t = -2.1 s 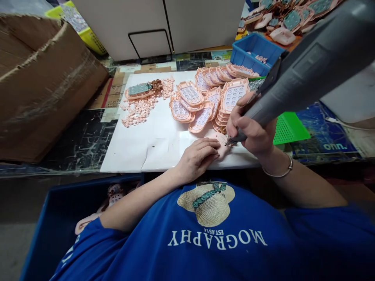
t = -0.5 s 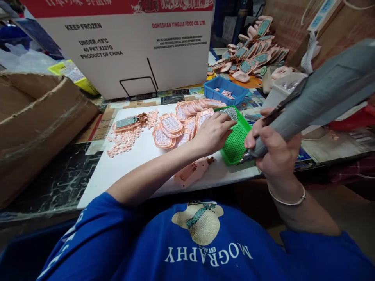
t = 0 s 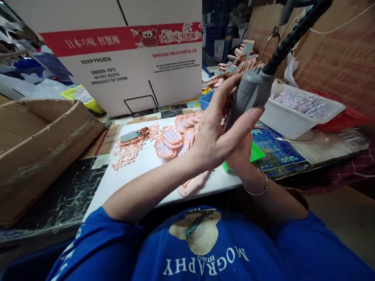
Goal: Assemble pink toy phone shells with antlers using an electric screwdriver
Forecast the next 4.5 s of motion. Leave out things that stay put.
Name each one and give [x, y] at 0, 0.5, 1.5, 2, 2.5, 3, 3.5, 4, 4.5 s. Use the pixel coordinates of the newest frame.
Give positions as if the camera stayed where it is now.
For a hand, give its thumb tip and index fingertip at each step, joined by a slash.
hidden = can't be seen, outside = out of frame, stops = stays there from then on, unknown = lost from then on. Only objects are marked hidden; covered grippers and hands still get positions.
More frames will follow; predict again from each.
grey electric screwdriver: [247, 98] [242, 113] [208, 120] [208, 127] [216, 134] [218, 134] [201, 145] [186, 162] [201, 165]
pink toy phone with antlers: [193, 184] [193, 184] [194, 176] [193, 175] [194, 175] [194, 176] [188, 178] [182, 183] [183, 181]
left hand: [262, 112]/[259, 75] [208, 167]/[205, 141] [198, 187]/[196, 171] [196, 181]/[194, 169] [200, 186]/[196, 170] [201, 186]/[196, 170] [193, 190]/[191, 173] [180, 183]/[178, 185] [185, 183]/[182, 188]

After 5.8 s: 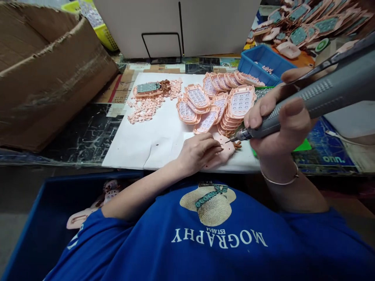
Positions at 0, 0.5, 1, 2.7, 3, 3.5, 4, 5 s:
grey electric screwdriver: hidden [287, 68] [309, 65] hidden hidden outside outside hidden
pink toy phone with antlers: [216, 153] [219, 150] [219, 149] [231, 154] [230, 154] [237, 149] [208, 149] [161, 153]
left hand: [223, 149]/[220, 150] [225, 161]/[225, 161] [225, 162]/[225, 161] [233, 136]/[228, 139] [272, 122]/[265, 127] [236, 164]/[236, 144] [204, 163]/[207, 136] [168, 149]/[169, 134]
right hand: [288, 98]/[287, 78] [229, 105]/[236, 97] [244, 95]/[242, 82] [292, 104]/[287, 92] [360, 95]/[371, 85] [363, 102]/outside [256, 162]/[268, 144] [194, 161]/[183, 150]

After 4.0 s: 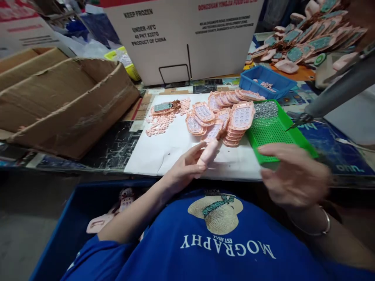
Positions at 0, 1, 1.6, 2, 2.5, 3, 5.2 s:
pink toy phone with antlers: [209, 153] [174, 157] [178, 163] [180, 167] [174, 167] [176, 167] [170, 182]
left hand: [208, 167]/[212, 145] [178, 156]/[179, 144] [188, 170]/[182, 140] [182, 174]/[180, 141] [189, 176]/[174, 140] [191, 177]/[171, 140] [189, 184]/[181, 153]
right hand: [253, 165]/[259, 149] [200, 167]/[191, 156] [203, 168]/[196, 165] [201, 171]/[194, 159] [197, 171]/[190, 157] [196, 174]/[189, 159] [210, 193]/[193, 189]

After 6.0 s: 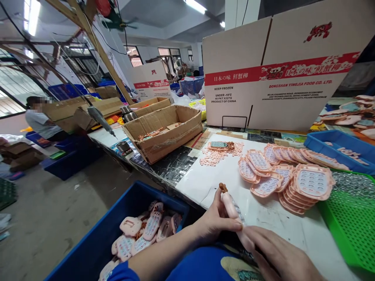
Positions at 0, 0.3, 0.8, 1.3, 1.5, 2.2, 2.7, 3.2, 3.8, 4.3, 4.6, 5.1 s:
pink toy phone with antlers: [236, 216] [240, 215] [237, 215] [237, 216] [237, 216] [235, 211] [238, 209] [238, 208] [241, 211] [243, 213] [244, 215] [245, 220]
left hand: [243, 230]/[232, 190] [248, 225]/[234, 186] [243, 225]/[232, 186] [244, 225]/[234, 188] [243, 224]/[234, 186] [242, 219]/[232, 183] [246, 218]/[233, 187] [243, 212]/[232, 184] [249, 219]/[234, 186] [251, 221]/[234, 183] [253, 225]/[238, 188] [253, 232]/[241, 190]
right hand: [266, 250]/[246, 229] [229, 141]/[219, 100] [213, 122]/[205, 89] [213, 124]/[203, 90] [214, 123]/[202, 92] [228, 165]/[217, 131] [255, 221]/[247, 197] [254, 232]/[244, 212] [264, 237]/[247, 221] [270, 243]/[250, 224] [270, 245]/[250, 227] [271, 253]/[250, 237]

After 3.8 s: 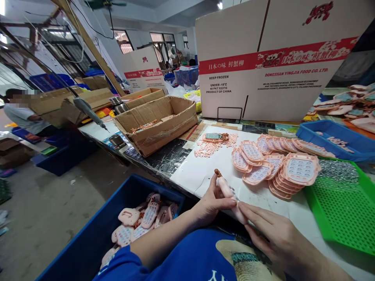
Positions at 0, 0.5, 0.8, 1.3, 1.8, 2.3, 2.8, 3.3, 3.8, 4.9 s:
pink toy phone with antlers: [231, 198] [233, 200] [234, 202] [234, 206] [236, 207] [237, 205] [237, 205] [238, 205] [238, 206] [236, 204]
left hand: [238, 205]/[226, 175] [240, 207]/[226, 173] [242, 210]/[230, 178] [241, 216]/[232, 179] [244, 227]/[230, 175] [244, 229]/[233, 176] [244, 229]/[235, 176] [243, 228]/[232, 174] [247, 230]/[228, 174] [246, 229]/[227, 177]
right hand: [251, 221]/[236, 207] [256, 225]/[239, 209] [257, 227]/[239, 212] [257, 234]/[239, 221] [259, 236]/[242, 229] [257, 236]/[243, 229] [257, 236]/[243, 229] [255, 237]/[244, 230] [254, 235]/[246, 236] [256, 236]/[241, 224]

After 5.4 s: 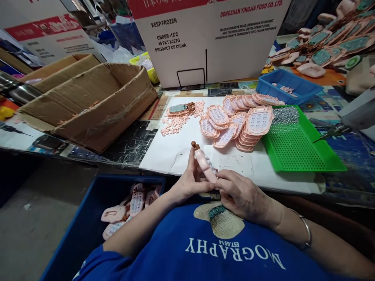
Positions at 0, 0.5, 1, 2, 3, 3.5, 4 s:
left hand: [216, 186]/[194, 145] [215, 188]/[202, 145] stops
right hand: [225, 186]/[208, 178] [225, 188]/[213, 188] [223, 187]/[211, 186] [224, 189]/[211, 181] unknown

